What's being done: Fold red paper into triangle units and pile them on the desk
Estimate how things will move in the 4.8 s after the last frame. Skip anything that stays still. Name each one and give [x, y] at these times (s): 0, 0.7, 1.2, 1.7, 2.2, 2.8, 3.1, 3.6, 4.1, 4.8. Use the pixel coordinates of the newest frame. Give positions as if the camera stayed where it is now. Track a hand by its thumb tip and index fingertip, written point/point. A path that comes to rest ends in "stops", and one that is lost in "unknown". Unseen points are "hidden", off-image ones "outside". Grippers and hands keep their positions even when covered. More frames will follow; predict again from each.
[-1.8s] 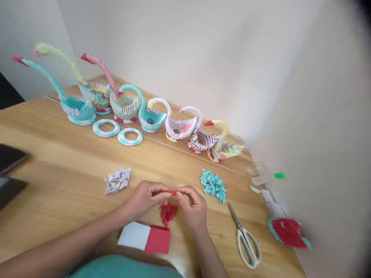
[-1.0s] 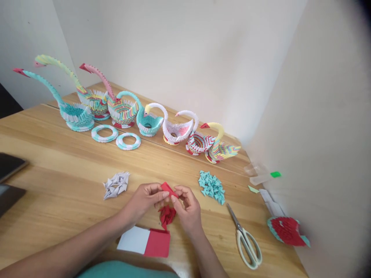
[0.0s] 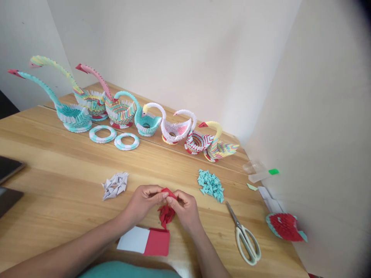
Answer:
small red folding paper: [168, 193] [163, 188] [167, 193] [170, 194] [172, 195] [170, 198] [171, 200] [169, 199] [167, 200] [170, 197]
left hand: [170, 194]/[163, 204] [162, 182]/[159, 194] [169, 190]/[163, 201] [166, 198]/[166, 206] [169, 197]/[166, 208] [170, 200]/[167, 204] [170, 196]/[169, 201] [170, 196]/[168, 202] stops
right hand: [168, 196]/[166, 203] [169, 197]/[172, 210] [172, 199]/[164, 199] [175, 196]/[170, 198] [174, 195]/[173, 188] [175, 196]/[172, 197] [175, 197]/[173, 197] [175, 199]/[170, 199] [172, 202]/[167, 201] [173, 197]/[169, 196]

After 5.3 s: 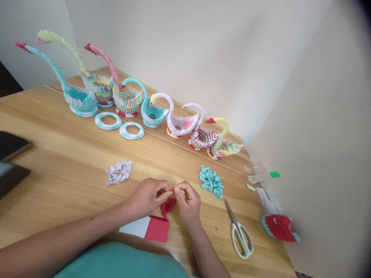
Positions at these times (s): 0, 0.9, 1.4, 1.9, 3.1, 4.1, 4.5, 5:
small red folding paper: [172, 190] [173, 192] [172, 184] [169, 183] [171, 183] [172, 188] [169, 188] [167, 189]
left hand: [172, 192]/[165, 200] [175, 188]/[171, 194] [173, 182]/[172, 179] [169, 182]/[165, 190] [173, 187]/[171, 195] [174, 187]/[169, 189] [172, 186]/[168, 189] [172, 184]/[167, 188]

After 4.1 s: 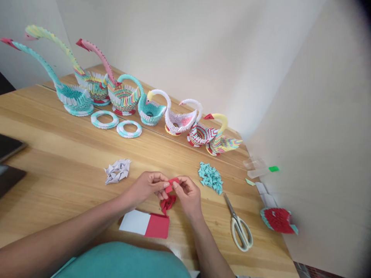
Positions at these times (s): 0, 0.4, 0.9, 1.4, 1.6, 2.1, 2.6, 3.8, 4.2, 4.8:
right hand: [174, 182]/[174, 183] [175, 184]/[173, 184] [179, 186]/[169, 185] [175, 184]/[172, 184] [175, 184]/[172, 185] [176, 186]/[168, 185] [181, 181]/[175, 174] [176, 183]/[176, 184] stops

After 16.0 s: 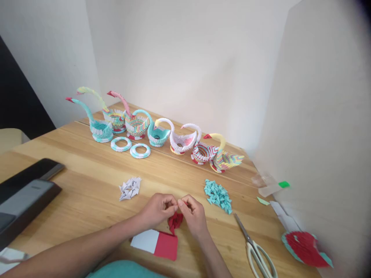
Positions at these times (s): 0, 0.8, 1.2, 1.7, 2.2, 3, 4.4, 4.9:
small red folding paper: [177, 204] [206, 197] [197, 193] [188, 194] [192, 198] [177, 199] stops
left hand: [178, 206]/[173, 213] [163, 175]/[162, 169] [165, 176]/[163, 172] [167, 180]/[165, 175] [170, 183]/[167, 178] [180, 203]/[175, 209] [177, 200]/[173, 208] [175, 200]/[174, 205]
right hand: [179, 199]/[181, 209] [211, 194]/[202, 201] [202, 187]/[196, 193] [191, 187]/[187, 199] [195, 190]/[191, 198] [181, 198]/[179, 207] [179, 197]/[178, 202] [179, 197]/[178, 202]

